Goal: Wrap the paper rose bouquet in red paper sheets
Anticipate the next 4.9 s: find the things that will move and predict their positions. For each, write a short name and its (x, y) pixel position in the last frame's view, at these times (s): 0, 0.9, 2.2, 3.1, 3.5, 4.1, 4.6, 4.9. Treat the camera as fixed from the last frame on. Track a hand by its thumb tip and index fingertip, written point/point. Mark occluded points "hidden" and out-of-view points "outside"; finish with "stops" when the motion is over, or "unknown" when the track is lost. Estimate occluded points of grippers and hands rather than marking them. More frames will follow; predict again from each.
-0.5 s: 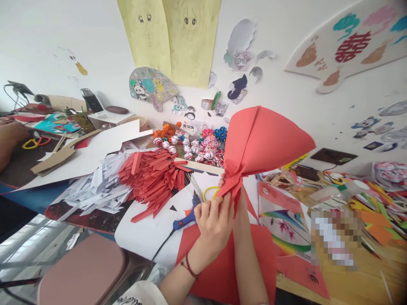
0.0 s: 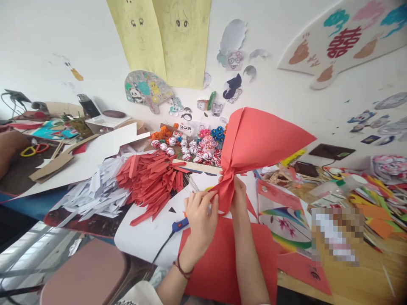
paper rose bouquet in red wrapping: (250, 149) (243, 153) (247, 154) (245, 152) (241, 153) (230, 151) (215, 160) (212, 162)
blue hot glue gun: (182, 224) (182, 224) (182, 224) (182, 224) (196, 214) (182, 216) (185, 212) (184, 209)
left hand: (215, 197)/(218, 193) (222, 182)/(223, 181) (223, 184)/(222, 184) (199, 211)/(196, 204) (189, 221)/(189, 208) (174, 230)/(180, 214) (177, 230)/(185, 211) (176, 225)/(184, 208)
right hand: (234, 176)/(225, 176) (228, 179)/(226, 178) (227, 182)/(225, 180) (232, 178)/(225, 178) (230, 180)/(222, 181) (222, 179)/(216, 179) (212, 185)/(207, 182) (210, 186)/(207, 182)

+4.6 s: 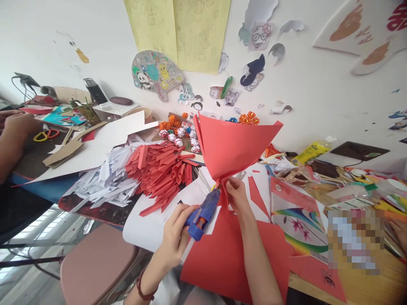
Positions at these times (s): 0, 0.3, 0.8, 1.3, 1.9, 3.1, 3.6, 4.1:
paper rose bouquet in red wrapping: (230, 154) (227, 156) (225, 157) (227, 155) (263, 145) (294, 172) (289, 167) (284, 165)
blue hot glue gun: (203, 213) (201, 210) (201, 208) (202, 207) (205, 210) (195, 215) stops
left hand: (190, 228)/(198, 208) (189, 223)/(197, 205) (189, 221)/(196, 208) (190, 219)/(197, 205) (196, 217)/(200, 203) (234, 183)/(234, 177) (232, 182)/(232, 178) (231, 181)/(231, 177)
right hand: (226, 182)/(220, 178) (224, 183)/(220, 178) (223, 183)/(220, 178) (221, 181)/(222, 177) (243, 176)/(236, 175) unknown

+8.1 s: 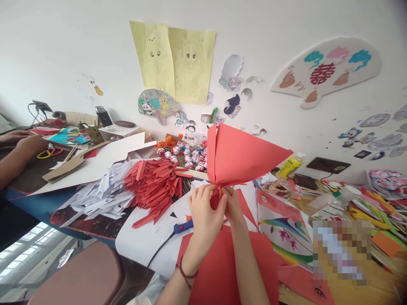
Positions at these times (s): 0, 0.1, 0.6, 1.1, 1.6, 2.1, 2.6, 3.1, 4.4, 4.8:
paper rose bouquet in red wrapping: (235, 161) (237, 162) (240, 170) (251, 175) (226, 168) (236, 168) (235, 170) (231, 169) (253, 176) (215, 163)
left hand: (222, 195)/(219, 190) (220, 194)/(219, 191) (224, 192)/(223, 191) (234, 194)/(234, 194) (227, 190)/(228, 183) (228, 189)/(229, 191) (228, 194)/(232, 193) (225, 195)/(227, 195) (237, 207)/(233, 195) (227, 195)/(224, 192)
right hand: (221, 186)/(216, 187) (221, 188)/(217, 187) (227, 193)/(227, 189) (236, 199)/(238, 194) (235, 201)/(242, 190) (229, 199)/(238, 190) (229, 204)/(239, 194) (229, 209)/(235, 192) (226, 208)/(237, 193) (238, 214)/(243, 199)

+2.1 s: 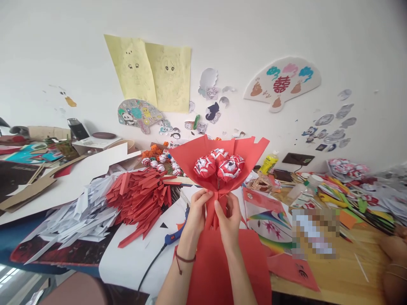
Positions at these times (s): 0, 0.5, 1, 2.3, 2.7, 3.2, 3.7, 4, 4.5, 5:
paper rose bouquet in red wrapping: (219, 171) (218, 173) (214, 173) (234, 176) (199, 168) (198, 159) (196, 161) (195, 161) (181, 160) (193, 160)
left hand: (213, 191)/(215, 193) (213, 196)/(218, 195) (211, 198)/(213, 197) (222, 207)/(219, 197) (213, 197)/(210, 194) (208, 187)/(204, 188) (207, 187)/(204, 189) (207, 188)/(204, 189) (195, 187)/(192, 182) (201, 188)/(198, 184)
right hand: (216, 201)/(223, 191) (216, 205)/(224, 195) (216, 210)/(220, 193) (213, 209)/(223, 194) (225, 214)/(228, 199) (213, 216)/(217, 202) (216, 209)/(218, 200) (220, 207)/(219, 206) unknown

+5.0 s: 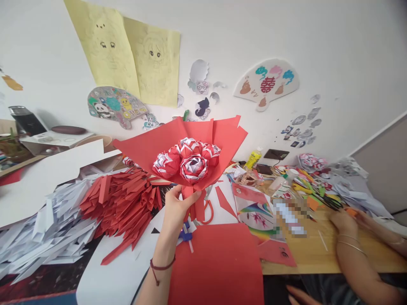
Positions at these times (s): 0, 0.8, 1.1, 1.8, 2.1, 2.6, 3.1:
paper rose bouquet in red wrapping: (189, 161) (198, 160) (198, 158) (188, 154) (196, 157) (217, 167) (228, 171)
left hand: (200, 191)/(196, 186) (208, 192)/(203, 194) (208, 191)/(201, 193) (207, 180)/(205, 181) (206, 182)/(203, 181) (206, 194)/(205, 191) (211, 201)/(213, 195)
right hand: (285, 277)/(284, 266) (216, 219)/(218, 205) (213, 219)/(219, 206) (219, 206)/(218, 196) (217, 200)/(216, 186) (207, 193)/(207, 188) (211, 195)/(210, 190)

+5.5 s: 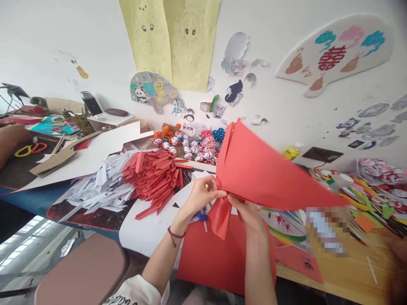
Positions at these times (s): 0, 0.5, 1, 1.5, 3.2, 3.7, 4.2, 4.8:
paper rose bouquet in red wrapping: (258, 175) (265, 169) (244, 179) (216, 164) (207, 174) (220, 174) (218, 173) (239, 163)
left hand: (227, 192)/(214, 193) (227, 188)/(224, 175) (224, 205)/(225, 188) (218, 188)/(222, 179) (192, 194)/(193, 191) unknown
right hand: (233, 194)/(230, 187) (233, 194)/(228, 188) (233, 198)/(228, 190) (222, 198)/(218, 184) (207, 206)/(216, 194) (218, 194)/(251, 176) (223, 196)/(250, 172) (233, 189)/(251, 177)

